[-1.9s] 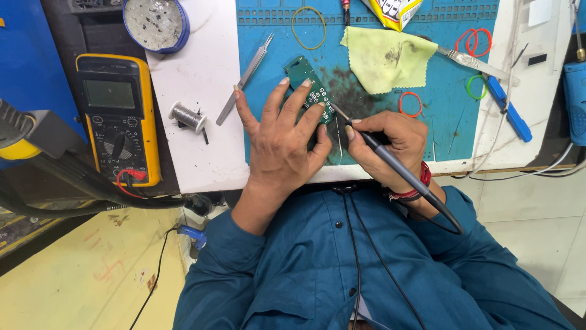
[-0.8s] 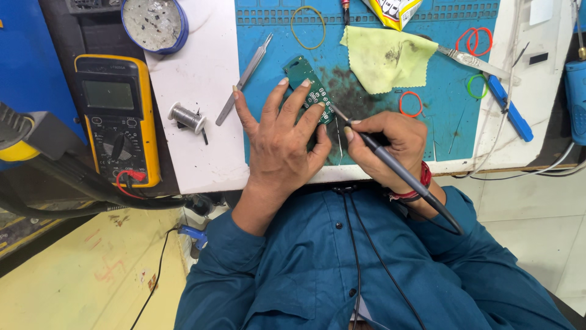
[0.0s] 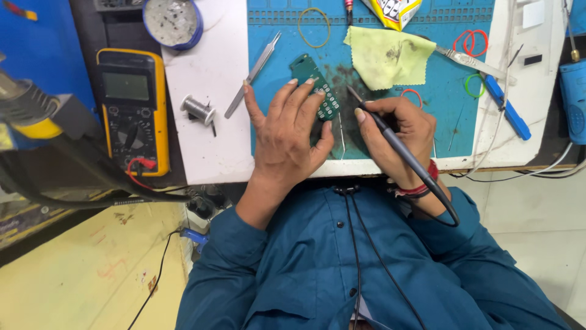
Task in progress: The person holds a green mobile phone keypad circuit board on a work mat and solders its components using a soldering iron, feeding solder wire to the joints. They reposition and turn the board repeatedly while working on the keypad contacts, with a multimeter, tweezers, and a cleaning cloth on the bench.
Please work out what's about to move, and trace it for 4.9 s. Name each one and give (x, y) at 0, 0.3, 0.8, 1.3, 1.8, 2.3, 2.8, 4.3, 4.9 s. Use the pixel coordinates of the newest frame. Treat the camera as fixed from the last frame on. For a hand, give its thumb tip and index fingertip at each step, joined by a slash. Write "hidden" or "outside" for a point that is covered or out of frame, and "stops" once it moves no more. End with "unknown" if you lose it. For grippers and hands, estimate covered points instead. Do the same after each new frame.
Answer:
green keypad circuit board: (315, 87) (312, 82) (307, 84) (320, 103) (325, 111) stops
grey soldering iron: (397, 146) (428, 130) (425, 134) (409, 140) (408, 154) (406, 155) (406, 154) (405, 160) (405, 159)
left hand: (327, 125)/(319, 97) (311, 119)/(319, 83) (309, 97)/(317, 57) (328, 119)/(317, 77) (331, 125)/(322, 88) (330, 125)/(320, 101) stops
right hand: (361, 112)/(371, 105) (369, 114)/(376, 113) (371, 102)/(381, 101) (369, 108)/(379, 100) (364, 123)/(372, 122) (361, 126)/(369, 123) (362, 123)/(369, 121) (354, 122)/(364, 118) (355, 123)/(365, 119)

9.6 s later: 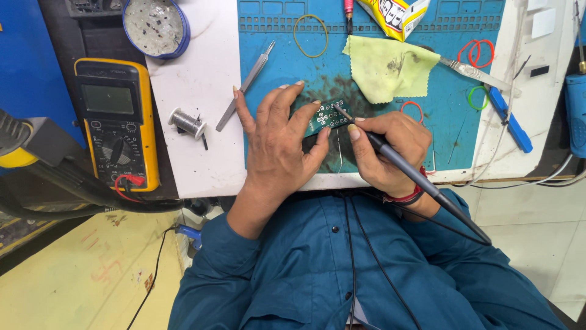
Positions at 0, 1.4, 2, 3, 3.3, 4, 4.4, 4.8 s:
green keypad circuit board: (320, 118) (319, 119) (319, 119) (321, 111) (316, 103) (314, 96) stops
grey soldering iron: (405, 167) (402, 169) (402, 168) (359, 144) (355, 137) stops
metal tweezers: (245, 86) (245, 86) (245, 86) (245, 86) (245, 86) (232, 91) (245, 144) (237, 133)
left hand: (327, 133)/(316, 108) (328, 133)/(317, 107) (327, 133)/(315, 107) (322, 131)/(319, 98) (274, 104)/(253, 74) (227, 92)/(224, 91) (250, 119)/(241, 122) (250, 105)/(239, 92)
right hand: (352, 127)/(360, 122) (351, 128)/(361, 126) (350, 128)/(360, 124) (341, 130)/(345, 96) (328, 127)/(342, 91) (324, 123)/(343, 88) stops

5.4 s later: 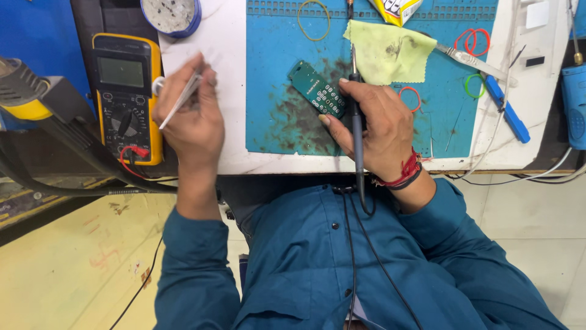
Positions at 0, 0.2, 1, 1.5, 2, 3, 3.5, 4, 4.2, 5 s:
grey soldering iron: (357, 128) (358, 129) (357, 129) (356, 128) (388, 131) (411, 158) (411, 159) (409, 153) (399, 152) (397, 170)
metal tweezers: (182, 97) (146, 72) (132, 22) (119, 27) (262, 104) (297, 113) (293, 111) (284, 109) (285, 122) (283, 122)
left hand: (210, 68)/(201, 53) (179, 38)/(166, 24) (166, 2)/(162, 1) (151, 2)/(147, 1) (293, 96)/(289, 91) (324, 111)/(320, 107) (323, 109)/(317, 108) (316, 106)/(310, 102) (314, 117)/(309, 109) (313, 117)/(309, 114)
right hand: (326, 118)/(345, 84) (326, 118)/(345, 84) (326, 120)/(345, 85) (326, 120)/(344, 85) (362, 103)/(374, 89) (365, 125)/(375, 125) (365, 125)/(374, 125) (368, 117)/(377, 111) (362, 121)/(372, 110) (358, 136)/(367, 132)

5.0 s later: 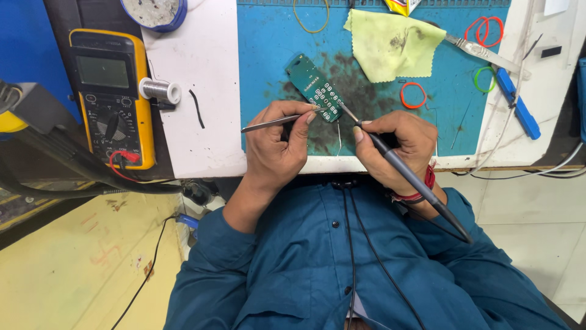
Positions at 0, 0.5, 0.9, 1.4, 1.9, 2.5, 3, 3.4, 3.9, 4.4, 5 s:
grey soldering iron: (399, 165) (399, 166) (400, 166) (400, 164) (401, 155) (409, 158) (402, 162) stops
metal tweezers: (279, 121) (278, 123) (277, 123) (277, 121) (274, 109) (275, 106) (269, 110) stops
left hand: (312, 111)/(307, 108) (311, 112)/(306, 110) (311, 112)/(306, 112) (311, 111)/(307, 110) (307, 102)/(303, 102) (304, 100)/(300, 100) (300, 101)/(294, 98) stops
right hand: (358, 130)/(368, 126) (357, 132)/(367, 127) (359, 132)/(367, 127) (358, 130)/(366, 126) (362, 117)/(369, 114) (367, 118)/(374, 116) (360, 123)/(369, 117) (354, 127)/(362, 123) stops

